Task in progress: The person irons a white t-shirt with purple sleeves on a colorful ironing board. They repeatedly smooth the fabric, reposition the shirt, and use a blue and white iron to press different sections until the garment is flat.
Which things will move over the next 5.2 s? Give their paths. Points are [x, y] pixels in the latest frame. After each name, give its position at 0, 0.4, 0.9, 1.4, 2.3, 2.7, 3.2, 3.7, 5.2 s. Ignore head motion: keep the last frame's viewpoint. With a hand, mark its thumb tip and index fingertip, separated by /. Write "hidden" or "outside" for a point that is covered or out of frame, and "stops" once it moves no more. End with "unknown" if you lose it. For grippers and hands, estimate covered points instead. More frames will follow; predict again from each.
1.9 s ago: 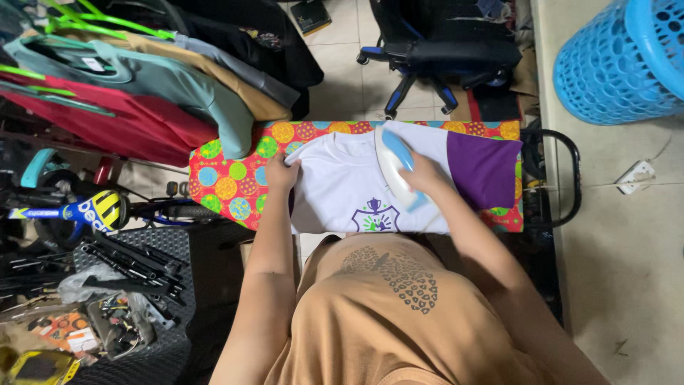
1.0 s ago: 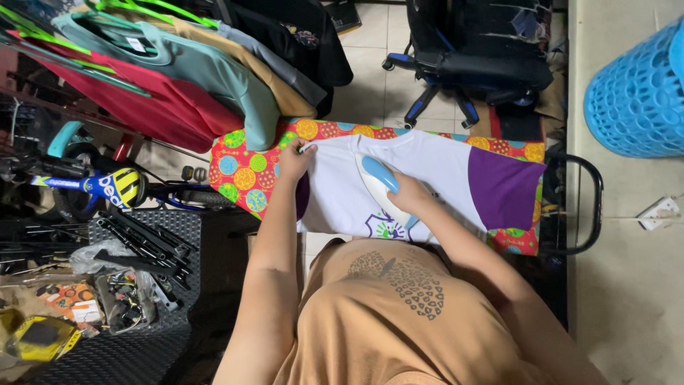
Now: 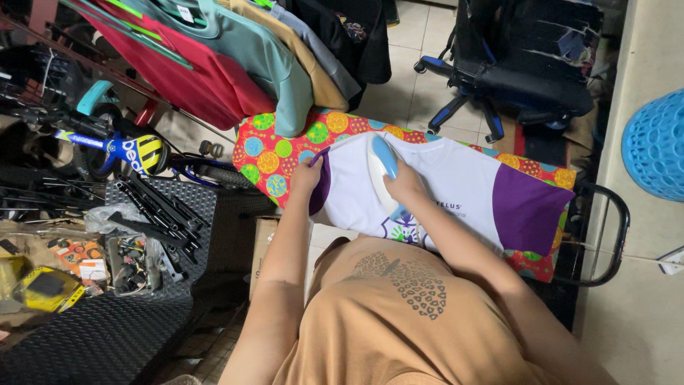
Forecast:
blue and white iron: [385, 173] [368, 168] [345, 175] [354, 185] [407, 208] [376, 172] [398, 187] [395, 182] [399, 188]
left hand: [320, 157]/[315, 161] [320, 156]/[312, 159] [320, 156]/[314, 161] [320, 158]/[313, 161] [348, 199]/[343, 175] stops
right hand: [384, 175]/[392, 161] [364, 172]/[375, 163] [339, 179]/[351, 172] [355, 190]/[357, 172] [410, 215]/[412, 202] [379, 177]/[385, 165] [401, 192]/[406, 182] [397, 186]/[403, 178] [402, 195]/[407, 185]

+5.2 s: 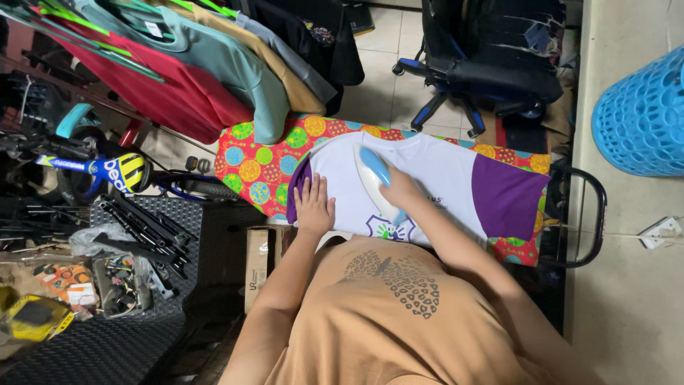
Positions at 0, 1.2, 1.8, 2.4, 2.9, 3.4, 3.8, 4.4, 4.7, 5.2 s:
blue and white iron: [378, 181] [446, 180] [472, 187] [502, 206] [493, 182] [536, 189] [568, 205] [581, 198] [598, 199] [598, 199]
left hand: [332, 200]/[322, 177] [364, 204]/[361, 181] [370, 204]/[366, 180] [407, 196]/[407, 173] [461, 167]/[467, 145] [461, 168]/[466, 145] [460, 169]/[465, 145] [466, 172]/[479, 143] [470, 170]/[471, 160] [480, 161]/[475, 158]
right hand: [382, 187]/[386, 177] [446, 184]/[448, 179] [472, 191]/[475, 187] [502, 210]/[505, 205] [492, 185]/[497, 179] [533, 193]/[537, 190] [566, 209]/[567, 209] [575, 201]/[596, 193] [513, 230]/[517, 230] [459, 246]/[465, 238]

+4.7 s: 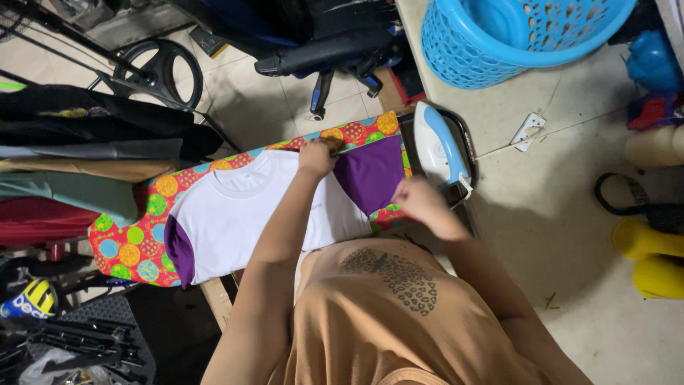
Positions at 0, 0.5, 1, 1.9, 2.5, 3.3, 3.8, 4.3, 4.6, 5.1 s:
white t-shirt with purple sleeves: [280, 207] [275, 209] [264, 216] [271, 233] [277, 221] [288, 196] [287, 181] stops
left hand: [337, 159]/[335, 149] [323, 156]/[320, 154] [254, 164]/[246, 157] [196, 250]/[192, 245] [172, 207]/[176, 201] [154, 167]/[162, 157] [152, 148]/[157, 145] [177, 181]/[176, 186] [185, 187]/[175, 199] [178, 200]/[176, 203]
right hand: [394, 200]/[399, 198] [360, 234]/[366, 223] [353, 242]/[359, 233] [260, 188]/[264, 176] [355, 187]/[358, 174] [399, 128]/[410, 125] [366, 104]/[378, 99] [382, 126]/[399, 108] [378, 133]/[389, 137] [387, 95]/[401, 79]

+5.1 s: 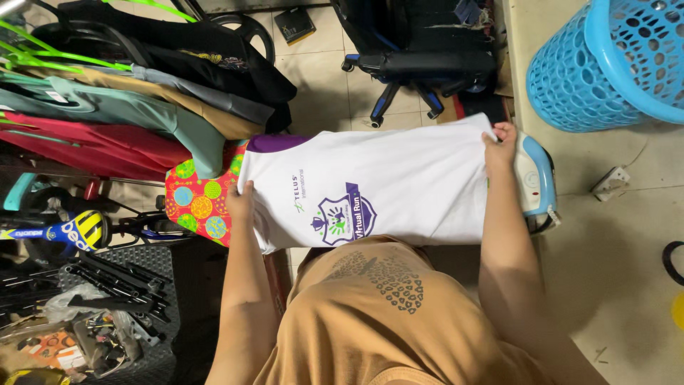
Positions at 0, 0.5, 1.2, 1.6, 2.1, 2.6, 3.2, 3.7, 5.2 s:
blue and white iron: [534, 178] [534, 178] [534, 178] [534, 178] [534, 178] [534, 178] [534, 178] [534, 178] [469, 168]
white t-shirt with purple sleeves: [366, 185] [363, 186] [366, 196] [361, 191] [367, 191] [369, 190] [365, 186] [367, 182] [381, 195]
left hand: [250, 179]/[245, 181] [266, 209]/[256, 216] [264, 222]/[249, 225] [284, 223]/[267, 217] [349, 155]/[348, 141] [348, 143]/[344, 141] [389, 162]/[394, 147] [418, 174]/[416, 150] [489, 194]/[489, 174]
right hand: [480, 127]/[498, 115] [471, 186]/[488, 180] [478, 222]/[495, 209] [471, 183]/[482, 173] [474, 144]/[478, 155] [486, 131]/[484, 134] [480, 142]/[492, 142] [481, 208]/[487, 209] [486, 186]/[491, 172]

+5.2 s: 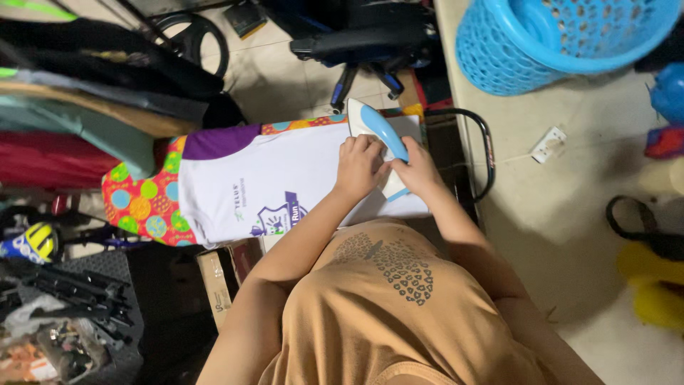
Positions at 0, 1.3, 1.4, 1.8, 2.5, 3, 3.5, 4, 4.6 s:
blue and white iron: [379, 144] [333, 153] [335, 154] [331, 176] [295, 163] [275, 159] [219, 167] [210, 182] [221, 167]
left hand: [389, 166]/[384, 147] [330, 179]/[325, 161] [332, 178]/[324, 160] [313, 185]/[306, 173] [200, 198]/[177, 194] [185, 188]/[185, 198] [186, 199]/[179, 201] [188, 205]/[181, 207] [184, 207]/[176, 211]
right hand: [393, 160]/[399, 146] [341, 172]/[342, 156] [340, 173]/[344, 157] [334, 187]/[339, 169] [287, 166]/[295, 150] [267, 162]/[266, 150] [209, 168]/[208, 156] [198, 184]/[197, 173] [208, 168]/[211, 155]

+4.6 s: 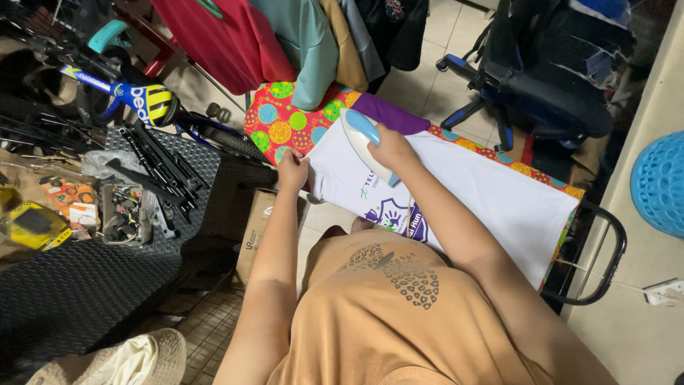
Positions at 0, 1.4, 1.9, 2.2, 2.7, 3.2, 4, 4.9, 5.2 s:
blue and white iron: [367, 143] [367, 144] [352, 178] [359, 170] [374, 182] [377, 181] [350, 146] [436, 180] [480, 200]
left hand: [308, 158]/[299, 158] [305, 160]/[299, 161] [306, 160]/[299, 161] [306, 161]/[299, 161] [304, 160]/[297, 161] [303, 159]/[298, 160] [302, 159]/[297, 159] [386, 196]/[386, 174] [386, 197]/[386, 174]
right hand: [371, 143]/[377, 132] [371, 145]/[377, 132] [357, 180]/[360, 165] [365, 174]/[366, 158] [382, 187]/[382, 172] [386, 188]/[386, 169] [355, 150]/[360, 133] [439, 182]/[450, 175] [483, 204]/[498, 194]

